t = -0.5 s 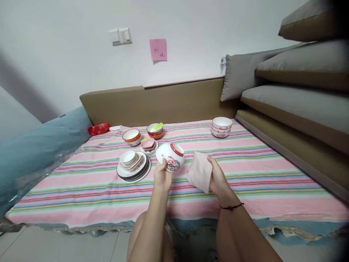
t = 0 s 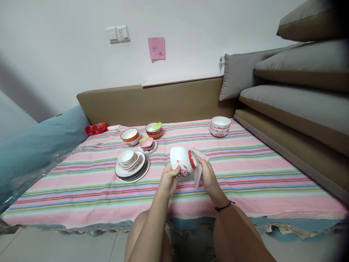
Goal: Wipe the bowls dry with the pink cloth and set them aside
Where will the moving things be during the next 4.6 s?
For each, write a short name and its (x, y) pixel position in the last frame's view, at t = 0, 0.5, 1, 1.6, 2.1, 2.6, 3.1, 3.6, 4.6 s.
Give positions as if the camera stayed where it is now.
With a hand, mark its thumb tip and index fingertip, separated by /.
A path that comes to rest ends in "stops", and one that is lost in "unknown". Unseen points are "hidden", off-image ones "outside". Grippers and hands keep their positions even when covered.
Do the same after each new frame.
white bowl with red foot and printed design: (182, 161) (172, 159) (166, 160) (176, 159) (179, 159) (172, 159) (172, 159) (189, 162) (171, 155)
pale pink cloth: (198, 167) (189, 165) (191, 170) (193, 173) (192, 176) (190, 163) (195, 173) (194, 178) (178, 166)
left hand: (182, 165)/(182, 155) (173, 163)/(172, 152) (162, 161)/(161, 150) (172, 163)/(173, 152) (181, 166)/(182, 163) (170, 160)/(171, 152) (170, 159)/(169, 151) (190, 170)/(190, 169) (156, 158)/(166, 150)
right hand: (197, 156)/(192, 150) (187, 163)/(183, 150) (192, 166)/(182, 161) (196, 158)/(189, 154) (193, 162)/(188, 153) (189, 166)/(184, 152) (196, 163)/(187, 157) (199, 159)/(190, 158) (175, 181)/(166, 167)

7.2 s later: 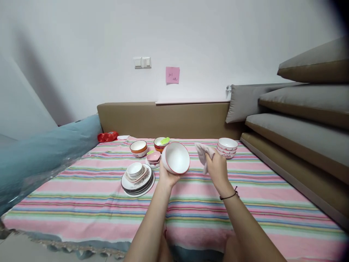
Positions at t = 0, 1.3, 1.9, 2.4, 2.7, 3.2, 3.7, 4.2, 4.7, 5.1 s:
white bowl with red foot and printed design: (176, 158) (186, 168) (188, 170) (182, 170) (195, 171) (199, 165) (186, 170) (183, 169) (184, 170) (192, 173)
pale pink cloth: (204, 155) (193, 171) (186, 180) (189, 178) (193, 184) (204, 173) (189, 178) (183, 179) (182, 179) (200, 188)
left hand: (167, 154)/(174, 152) (170, 161)/(186, 163) (177, 161)/(183, 163) (168, 183)/(180, 167) unknown
right hand: (206, 154)/(202, 147) (186, 183)/(177, 174) (176, 184)/(175, 171) (168, 190)/(175, 173) (185, 174)/(186, 168) (194, 172)/(192, 168) (179, 185)/(174, 176) (174, 188)/(171, 174) (175, 183)/(171, 176) (197, 166)/(193, 164)

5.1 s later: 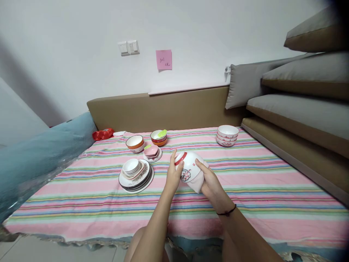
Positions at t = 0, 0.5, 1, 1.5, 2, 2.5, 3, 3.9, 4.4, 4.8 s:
white bowl with red foot and printed design: (189, 166) (179, 163) (187, 169) (173, 163) (184, 167) (178, 167) (184, 161) (185, 165) (177, 167) (186, 157)
pale pink cloth: (198, 181) (185, 170) (193, 182) (180, 171) (192, 179) (178, 182) (192, 171) (191, 175) (176, 185) (195, 168)
left hand: (184, 160)/(177, 150) (164, 156)/(178, 156) (185, 162)/(176, 151) (162, 156)/(174, 156) (181, 163)/(166, 152) (172, 156)/(173, 155) (176, 157)/(173, 154) (176, 159)/(171, 154) (168, 158)/(171, 157) (170, 157)/(175, 157)
right hand: (194, 159)/(190, 156) (179, 181)/(173, 173) (189, 162)/(187, 160) (170, 183)/(164, 178) (189, 160)/(187, 158) (172, 173)/(168, 175) (183, 166)/(181, 161) (186, 164)/(184, 162) (173, 175)/(167, 172) (186, 166)/(183, 161)

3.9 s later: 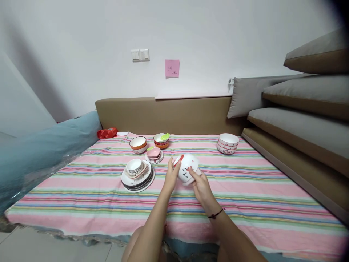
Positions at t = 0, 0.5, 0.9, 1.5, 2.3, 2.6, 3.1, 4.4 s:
white bowl with red foot and printed design: (187, 168) (179, 169) (188, 161) (186, 171) (187, 172) (181, 163) (188, 170) (176, 165)
pale pink cloth: (193, 178) (178, 186) (196, 171) (194, 179) (194, 182) (189, 163) (196, 180) (185, 161)
left hand: (179, 161)/(174, 157) (171, 160)/(174, 160) (173, 159)/(177, 159) (186, 167)/(178, 158) (185, 165)/(178, 156) (170, 160)/(181, 162) (177, 159)/(178, 159) (168, 159)/(176, 154)
right hand: (189, 167)/(187, 165) (176, 176)/(170, 173) (188, 168)/(185, 164) (195, 163)/(187, 163) (194, 165)/(189, 164) (179, 183)/(173, 175) (192, 167)/(188, 163) (196, 175)/(182, 161)

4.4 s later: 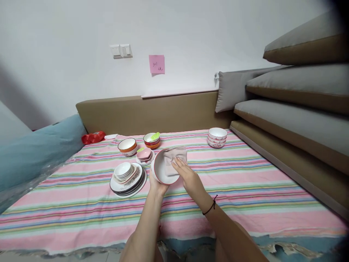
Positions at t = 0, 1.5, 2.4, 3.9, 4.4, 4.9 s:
white bowl with red foot and printed design: (166, 166) (173, 168) (165, 169) hidden (175, 174) (169, 167)
pale pink cloth: (174, 161) (165, 169) (169, 177) (176, 182) (169, 179) (167, 182)
left hand: (157, 161)/(166, 155) (169, 165)/(168, 167) (160, 161)/(168, 159) unknown
right hand: (186, 174)/(171, 162) (170, 181)/(163, 179) (173, 184)/(165, 183) (181, 176)/(171, 176) (172, 177)/(171, 179) (172, 184)/(165, 179)

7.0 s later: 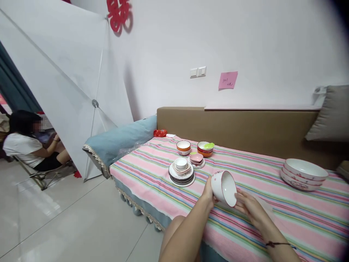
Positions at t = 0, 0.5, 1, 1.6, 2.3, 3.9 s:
white bowl with red foot and printed design: (224, 188) (233, 186) (253, 183) (270, 186) (291, 176) (303, 156)
pale pink cloth: (261, 208) (261, 208) (261, 208) (258, 199) (256, 190) (253, 196)
left hand: (212, 177)/(219, 183) (224, 175)/(233, 182) (240, 171)/(246, 175) (252, 174)/(261, 180) (266, 191)/(259, 187) (263, 220)/(256, 216)
right hand: (231, 193)/(231, 187) (230, 197)/(243, 175) (270, 180)/(256, 175) (276, 185)/(262, 168) (296, 184)/(275, 158) (295, 138)/(312, 125)

